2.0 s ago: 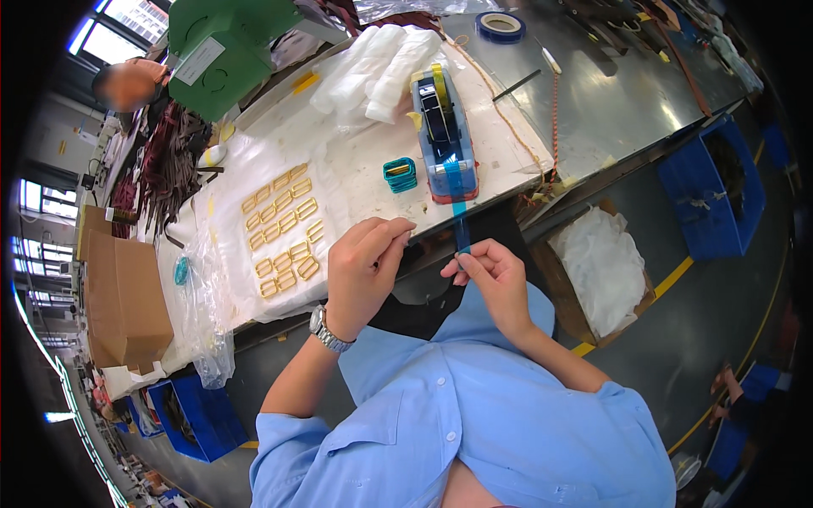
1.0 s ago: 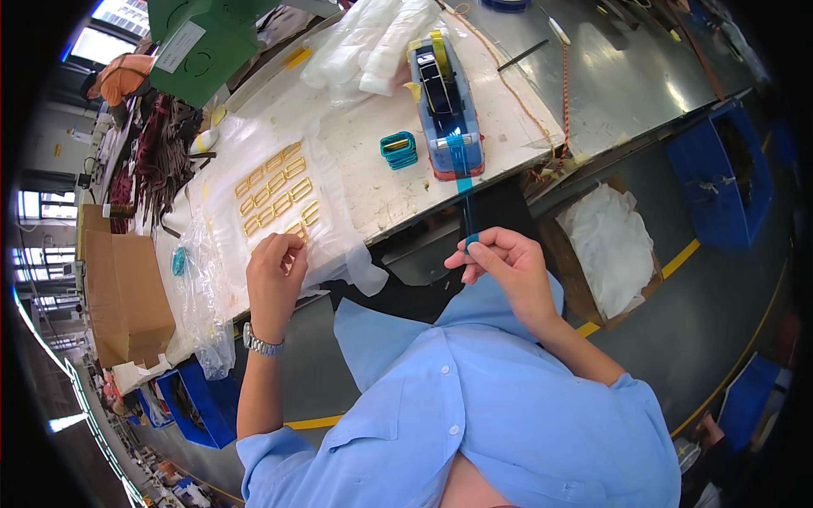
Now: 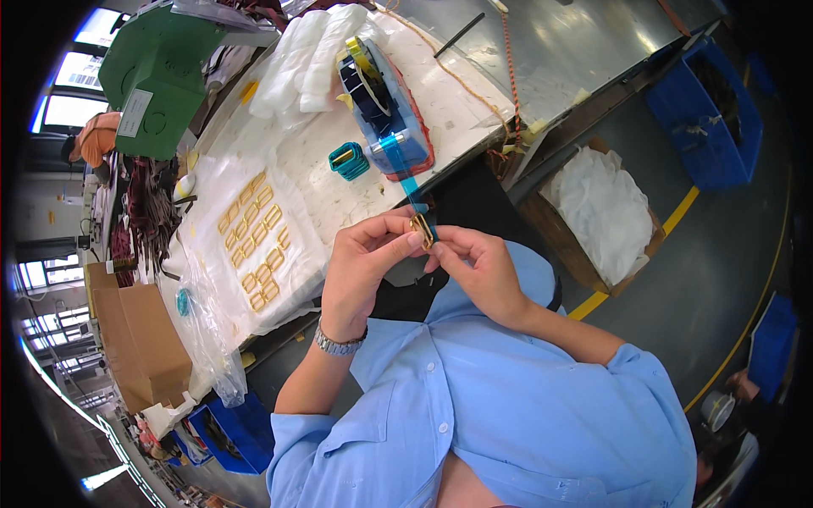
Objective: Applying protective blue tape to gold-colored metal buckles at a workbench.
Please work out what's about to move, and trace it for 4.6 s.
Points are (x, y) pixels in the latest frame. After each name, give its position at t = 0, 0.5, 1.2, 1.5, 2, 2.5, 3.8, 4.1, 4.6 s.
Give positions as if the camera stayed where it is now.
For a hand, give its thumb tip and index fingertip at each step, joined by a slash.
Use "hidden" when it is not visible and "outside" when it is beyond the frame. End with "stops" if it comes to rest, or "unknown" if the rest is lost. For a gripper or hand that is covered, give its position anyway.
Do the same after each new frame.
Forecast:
gold metal buckle: (422, 231) (422, 225) (425, 224) (426, 223) (423, 225) (421, 216) (406, 188) (402, 182) (398, 169)
blue tape strip: (414, 197) (411, 190) (414, 189) (415, 189) (412, 188) (412, 184) (399, 167) (395, 158) (393, 153)
left hand: (416, 237)/(420, 237) (419, 224)/(423, 227) (419, 222)/(435, 220) (422, 216)/(436, 221) (421, 220)/(434, 224) (417, 217)/(432, 222) (405, 183)/(409, 195) (398, 172)/(399, 194) (386, 166)/(387, 185)
right hand: (436, 247)/(420, 235) (441, 231)/(420, 232) (444, 230)/(430, 241) (448, 229)/(426, 235) (431, 251)/(421, 251) (426, 239)/(420, 179) (414, 206)/(404, 196) (409, 205)/(396, 166) (396, 191)/(392, 162)

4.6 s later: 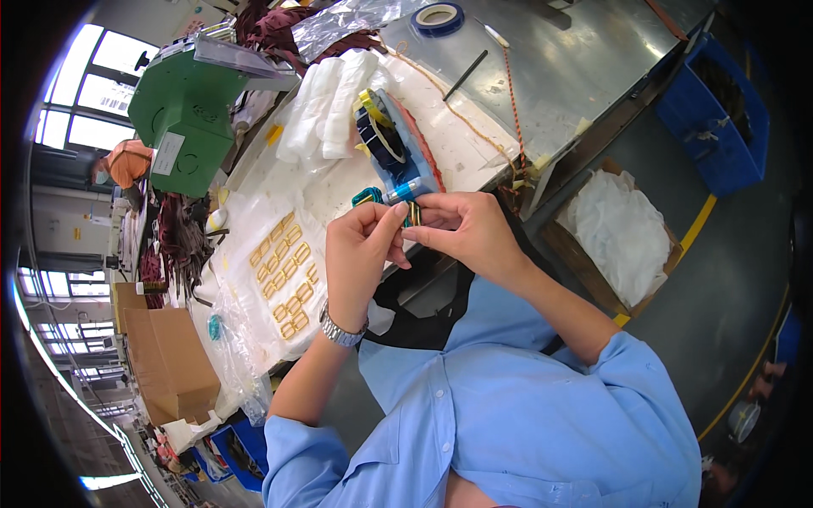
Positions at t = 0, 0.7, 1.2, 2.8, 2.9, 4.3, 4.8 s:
gold metal buckle: (412, 215) (416, 212) (431, 222) (367, 244) stops
left hand: (401, 210)/(404, 227) (415, 239)/(411, 217) (428, 250)/(428, 225) (375, 251)/(365, 236) (374, 250)/(364, 237) (425, 267)/(428, 266) (309, 293)/(307, 294)
right hand: (411, 233)/(408, 205) (414, 230)/(410, 207) (431, 244)/(433, 218) (436, 216)/(431, 218) (447, 195)/(440, 195) (450, 285)/(444, 286) (458, 278)/(451, 272)

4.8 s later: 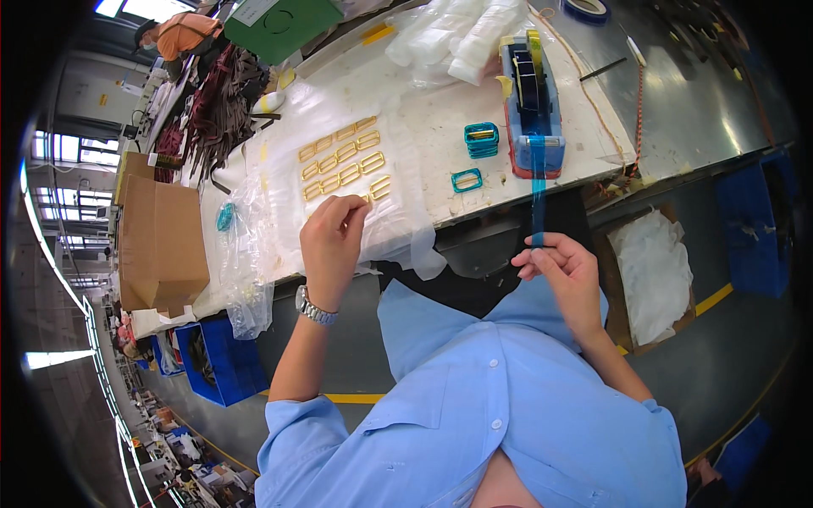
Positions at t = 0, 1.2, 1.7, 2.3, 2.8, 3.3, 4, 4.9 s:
gold metal buckle: (362, 203) (519, 247) (520, 241) (518, 241) (522, 242) (525, 241) (520, 222) (525, 197)
blue tape strip: (539, 210) (523, 203) (522, 199) (522, 199) (524, 197) (524, 198) (522, 188) (525, 176)
left hand: (365, 208)/(362, 208) (517, 255)/(520, 252) (514, 243)/(519, 238) (513, 242)/(518, 234) (504, 226)/(514, 219) (519, 234)/(527, 239) (514, 221)/(523, 230) (518, 210)/(521, 206)
right hand: (537, 251)/(529, 242) (525, 259)/(515, 244) (524, 259)/(512, 241) (531, 253)/(511, 240) (536, 242)/(514, 245) (544, 248)/(519, 238) (521, 237)/(530, 187) (523, 212)/(519, 190)

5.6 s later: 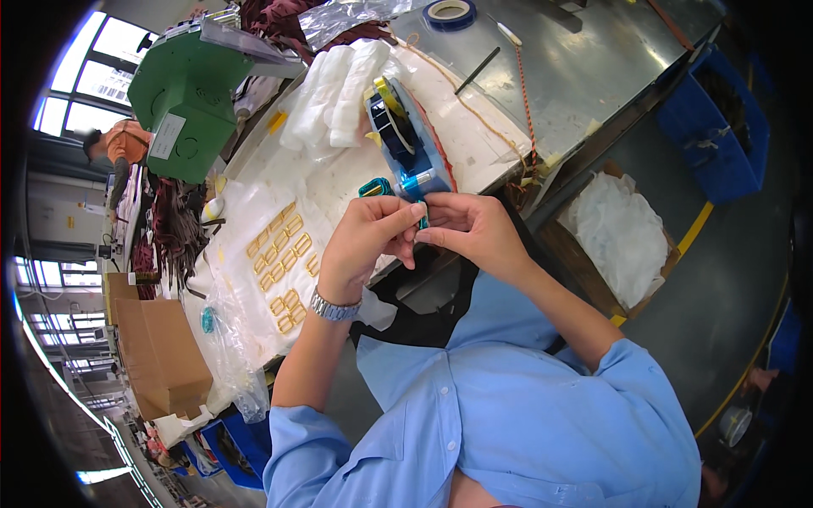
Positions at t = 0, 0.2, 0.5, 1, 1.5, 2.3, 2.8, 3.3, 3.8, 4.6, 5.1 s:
gold metal buckle: (422, 215) (418, 209) (420, 208) (446, 266) (398, 256) (376, 234) stops
gold metal buckle: (313, 264) (313, 264) (313, 264) (313, 264) (313, 264) (313, 264) (313, 264) (313, 264) (313, 264) (299, 246) (440, 274)
left hand: (420, 204)/(413, 231) (413, 200)/(411, 222) (415, 232)/(414, 204) (443, 282)/(441, 251) (399, 272)/(391, 246) (376, 249)/(367, 228) (392, 154)/(393, 137) (393, 140)/(383, 108) (260, 263)/(258, 253) (297, 265)/(293, 262) (436, 285)/(438, 279)
right hand: (422, 238)/(413, 202) (417, 228)/(413, 207) (413, 218)/(416, 214) (457, 286)/(447, 266) (433, 276)/(425, 243) (444, 168)/(442, 159) (408, 168)/(414, 168) (456, 260)/(454, 266) (460, 271)/(457, 271) (461, 276)/(450, 273) (459, 278)/(449, 264)

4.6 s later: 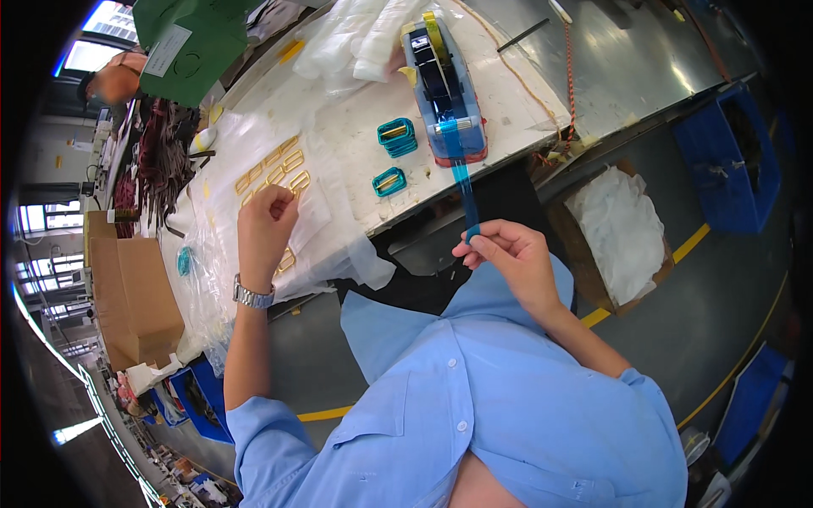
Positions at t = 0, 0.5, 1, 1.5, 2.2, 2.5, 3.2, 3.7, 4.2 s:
gold metal buckle: (299, 184) (461, 234) (469, 224) (468, 225) (470, 217) (468, 211) (467, 198) (464, 179) (460, 175)
blue tape strip: (466, 198) (462, 196) (458, 186) (457, 185) (460, 180) (458, 176) (455, 170) (456, 163) (450, 147)
left hand: (292, 205)/(288, 202) (455, 245)/(456, 239) (463, 230)/(466, 227) (461, 231)/(467, 225) (460, 217)/(474, 222) (457, 215)/(467, 222) (452, 227)/(451, 211) (459, 187)/(461, 184) (446, 163)/(444, 181)
right hand: (476, 240)/(465, 236) (474, 243)/(464, 226) (474, 242)/(461, 228) (477, 231)/(460, 234) (477, 236)/(461, 241) (466, 240)/(469, 223) (461, 220)/(452, 187) (465, 200)/(453, 193) (457, 199)/(453, 148)

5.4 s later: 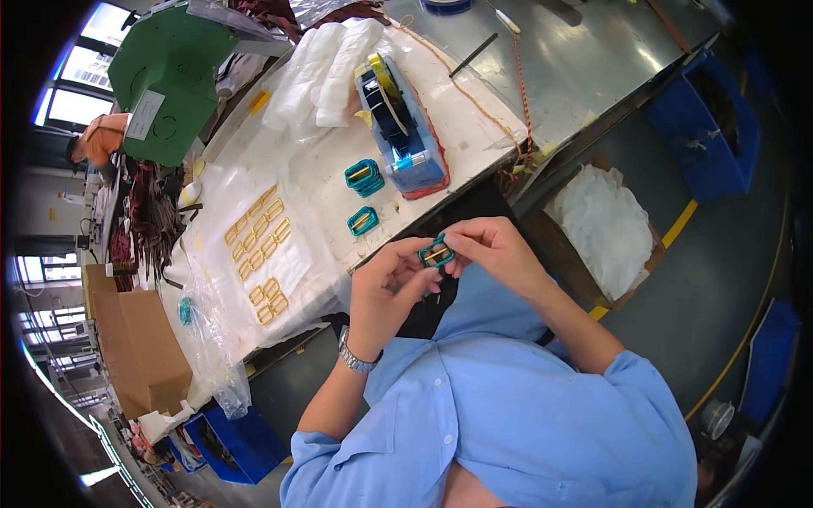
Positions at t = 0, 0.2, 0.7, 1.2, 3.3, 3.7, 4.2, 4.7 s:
gold metal buckle: (437, 254) (426, 265) (363, 219) stops
gold metal buckle: (280, 302) (280, 302) (280, 302) (280, 302) (280, 302) (265, 315) (431, 258) (434, 249)
blue tape strip: hidden hidden hidden hidden (447, 216) (438, 220) (432, 221) (426, 214)
left hand: (431, 271)/(429, 242) (420, 282)/(419, 250) (366, 234)/(356, 210) (368, 235)/(357, 211) (277, 307)/(275, 303) (272, 308)/(269, 301) (426, 270)/(430, 264) (427, 259)/(432, 253)
right hand: (455, 228)/(439, 240) (434, 251)/(429, 260) (427, 234)/(416, 231) (454, 154)/(442, 147) (456, 252)/(450, 250) (451, 253)/(442, 249) (450, 262)/(438, 251) (446, 266)/(432, 251)

